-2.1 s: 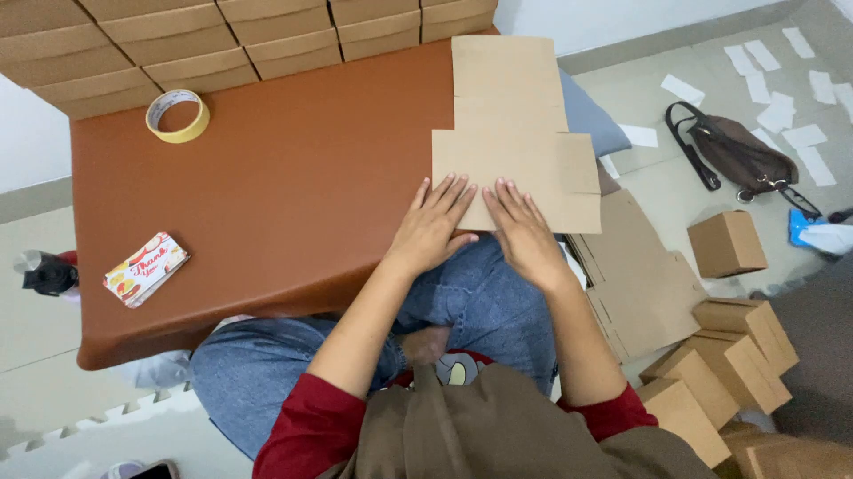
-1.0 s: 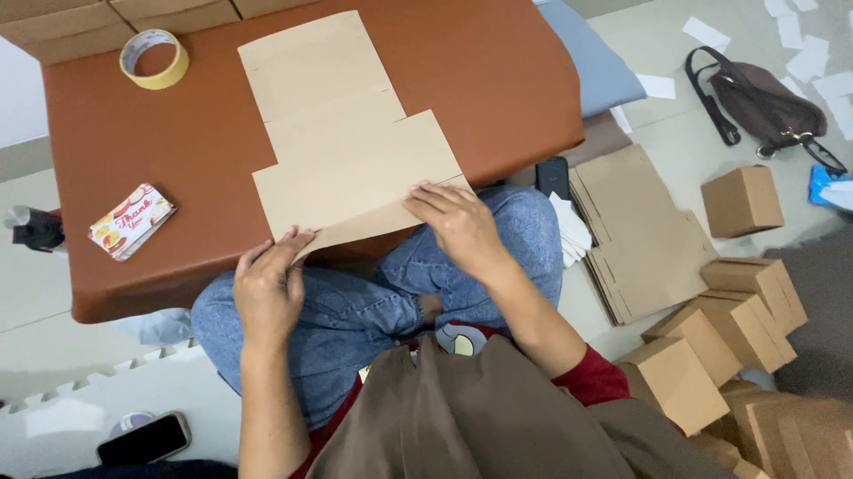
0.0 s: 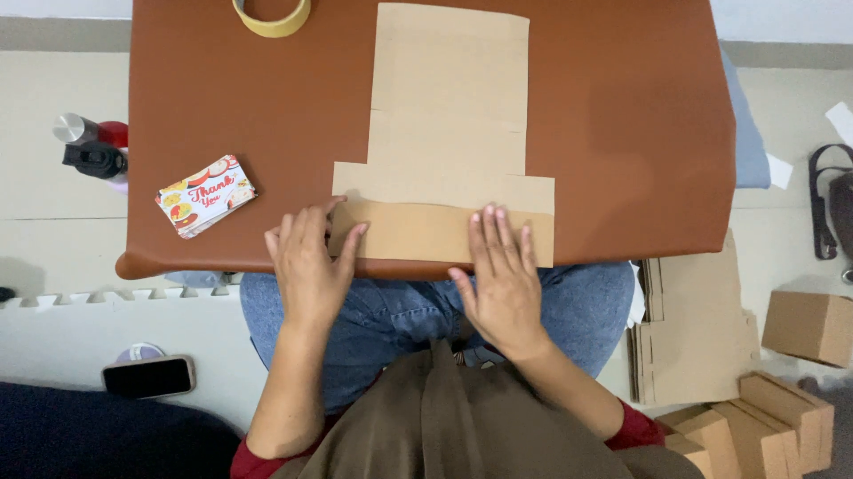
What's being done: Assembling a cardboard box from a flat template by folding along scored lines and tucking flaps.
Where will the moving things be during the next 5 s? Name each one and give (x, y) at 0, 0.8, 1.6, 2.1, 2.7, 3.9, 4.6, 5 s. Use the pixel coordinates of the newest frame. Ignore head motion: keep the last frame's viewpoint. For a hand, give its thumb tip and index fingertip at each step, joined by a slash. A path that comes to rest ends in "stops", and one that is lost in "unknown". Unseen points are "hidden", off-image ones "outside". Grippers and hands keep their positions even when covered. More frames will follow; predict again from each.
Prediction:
brown cardboard box template: (446, 153) (436, 151) (445, 180) (447, 171) (453, 177) (473, 166) (466, 157) (474, 157)
left hand: (368, 225)/(341, 210) (379, 256)/(365, 200) (345, 208)/(313, 174) (360, 194)/(357, 174) (332, 204)/(334, 158) (462, 212)/(462, 164) (470, 214)/(463, 160) (474, 216)/(465, 163)
right hand: (449, 267)/(471, 218) (483, 272)/(486, 213) (534, 221)/(564, 168) (472, 246)/(470, 207) (338, 280)/(332, 218) (520, 251)/(531, 220) (507, 211)/(525, 164) (505, 124)/(532, 83)

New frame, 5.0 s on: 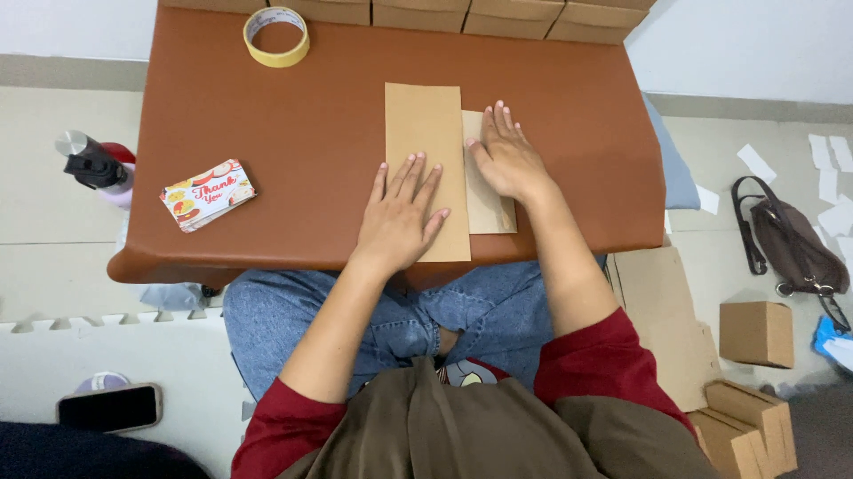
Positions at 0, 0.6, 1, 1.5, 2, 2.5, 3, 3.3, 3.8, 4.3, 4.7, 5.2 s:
brown cardboard box template: (446, 166) (456, 158) (481, 175) (473, 174) (427, 165) (426, 168) (432, 168) (436, 170) (418, 161) (429, 97) (434, 106) (434, 128)
left hand: (447, 212)/(439, 169) (476, 222)/(480, 183) (461, 190)/(443, 174) (408, 239)/(403, 193) (410, 237)/(402, 164) (416, 233)/(413, 189) (420, 229)/(416, 188) (421, 217)/(412, 179) (434, 238)/(396, 162) (483, 215)/(486, 158) (391, 177)/(398, 133) (418, 235)/(418, 219)
right hand: (470, 141)/(491, 113) (493, 222)/(513, 199) (534, 211)/(546, 190) (589, 164)/(607, 146) (413, 222)/(411, 200) (474, 181)/(470, 156) (468, 149)/(471, 124) (488, 229)/(495, 190) (513, 179)/(500, 162) (499, 57)/(513, 9) (525, 167)/(524, 151) (521, 235)/(512, 210)

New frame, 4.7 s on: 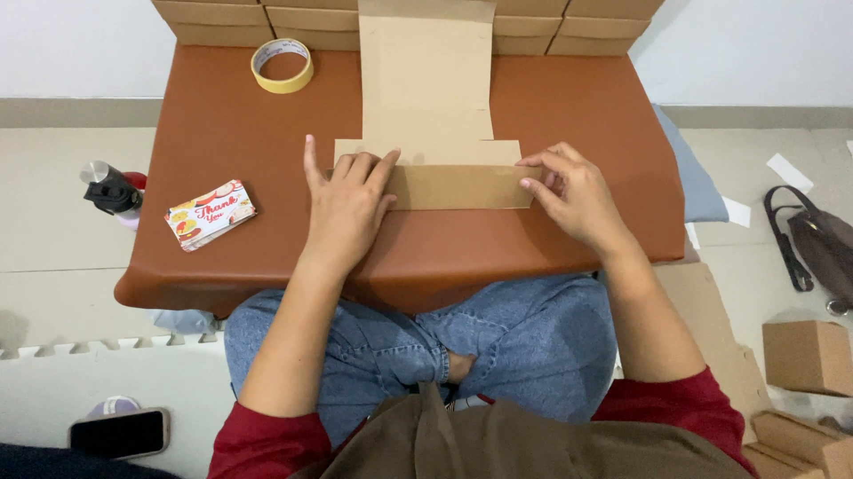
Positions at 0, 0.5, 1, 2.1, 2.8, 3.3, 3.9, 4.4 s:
brown cardboard box template: (428, 126) (427, 148) (424, 146) (429, 151) (428, 153) (428, 150) (429, 146) (428, 138)
left hand: (388, 199)/(392, 154) (415, 257)/(414, 241) (412, 258)/(446, 233) (390, 263)/(330, 246) (408, 277)/(383, 240) (407, 239)/(390, 205) (401, 240)/(386, 178) (409, 235)/(411, 190)
right hand: (526, 184)/(525, 168) (524, 255)/(511, 229) (453, 282)/(458, 237) (449, 263)/(463, 234) (454, 268)/(461, 231) (479, 246)/(464, 225) (471, 243)/(505, 182) (475, 243)/(458, 201)

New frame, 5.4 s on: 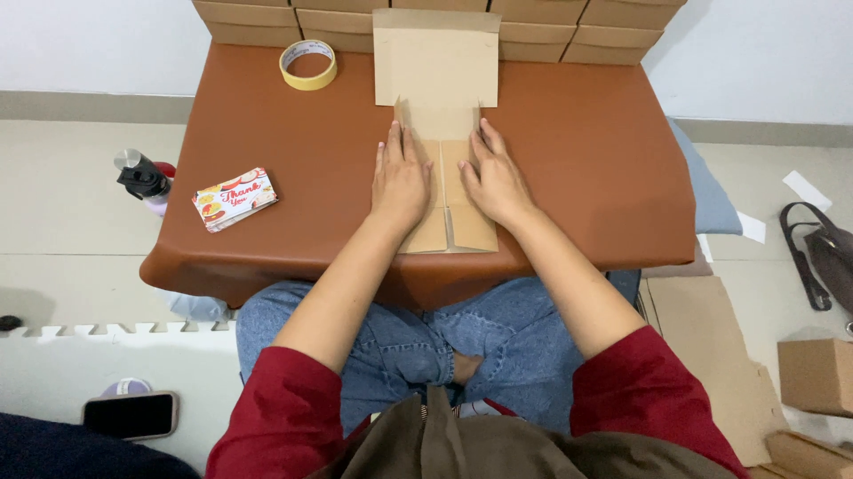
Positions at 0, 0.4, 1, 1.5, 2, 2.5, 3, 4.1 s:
brown cardboard box template: (440, 133) (439, 129) (436, 135) (440, 217) (447, 221) (445, 216) (444, 215) (447, 223)
left hand: (428, 165)/(407, 131) (431, 157)/(422, 131) (432, 139)/(413, 101) (406, 192)/(408, 162) (419, 193)/(407, 146) (440, 145)/(422, 131) (414, 130)/(419, 100) (422, 109)/(426, 89)
right hand: (465, 167)/(474, 135) (462, 163)/(451, 137) (440, 141)/(457, 107) (488, 197)/(478, 172) (481, 197)/(484, 155) (461, 158)/(474, 139) (490, 134)/(490, 110) (493, 138)/(492, 101)

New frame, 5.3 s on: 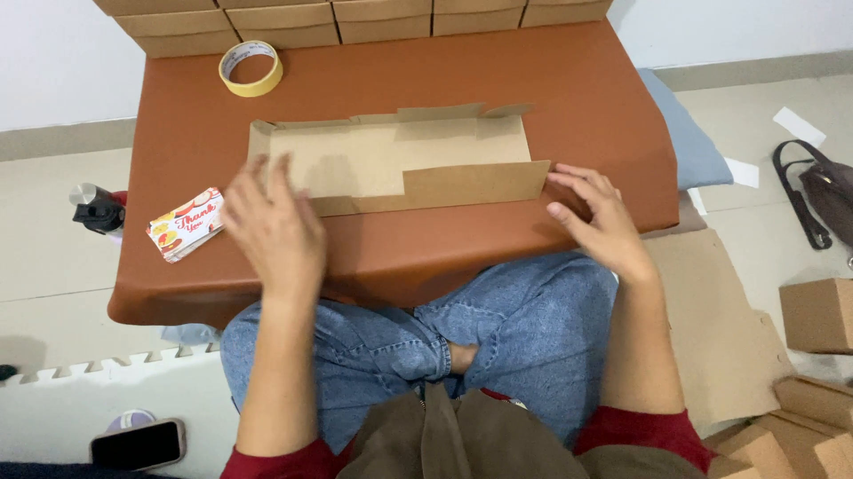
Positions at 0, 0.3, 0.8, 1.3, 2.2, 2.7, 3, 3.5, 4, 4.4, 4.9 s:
brown cardboard box template: (397, 160) (393, 161) (401, 159) (397, 163) (395, 172) (401, 166) (398, 164) (413, 179) (436, 162) (420, 160) (418, 165)
left hand: (305, 199)/(287, 158) (464, 197)/(464, 159) (476, 218)/(480, 218) (484, 227)/(487, 234) (491, 235)/(487, 246) (490, 235)/(493, 238) (497, 237)/(494, 202) (489, 254)/(488, 265) (347, 223)/(357, 202) (403, 255)/(407, 248) (404, 252)/(402, 243)
right hand: (550, 211)/(547, 180) (535, 204)/(543, 197) (523, 204)/(519, 203) (509, 205)/(510, 208) (512, 221)/(510, 221) (507, 214)/(506, 220) (511, 208)/(514, 214) (503, 148)/(495, 147) (511, 224)/(494, 209) (450, 250)/(446, 241) (434, 250)/(439, 264)

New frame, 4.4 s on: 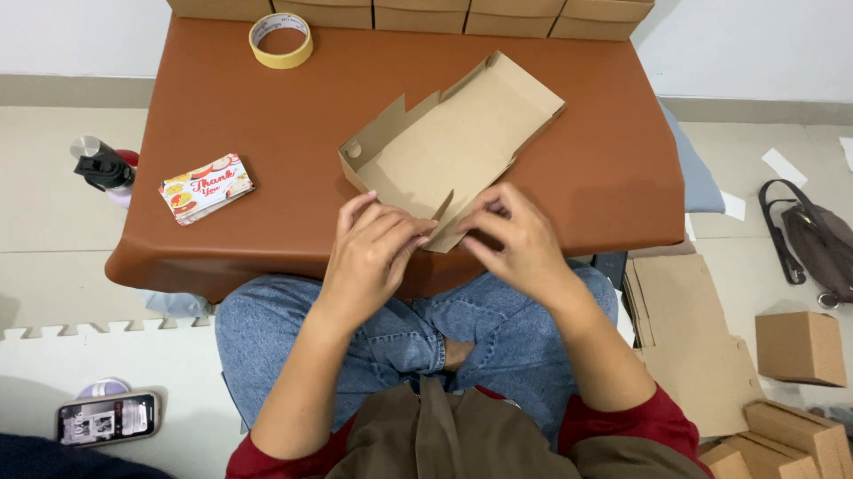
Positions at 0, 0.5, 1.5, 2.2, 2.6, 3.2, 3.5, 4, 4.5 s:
left hand: (425, 237)/(430, 230) (425, 235)/(424, 226) (442, 255)/(433, 228) (416, 215)/(418, 207) (424, 209)/(422, 213) (421, 199)/(421, 202) (437, 214)/(437, 219) (440, 223)/(443, 236) (443, 232)/(445, 242)
right hand: (465, 239)/(465, 229) (452, 236)/(455, 250) (444, 227)/(453, 231) (495, 210)/(492, 192) (489, 200)/(493, 198) (501, 207)/(506, 209) (480, 204)/(487, 202) (457, 204)/(466, 203) (455, 210)/(464, 213)

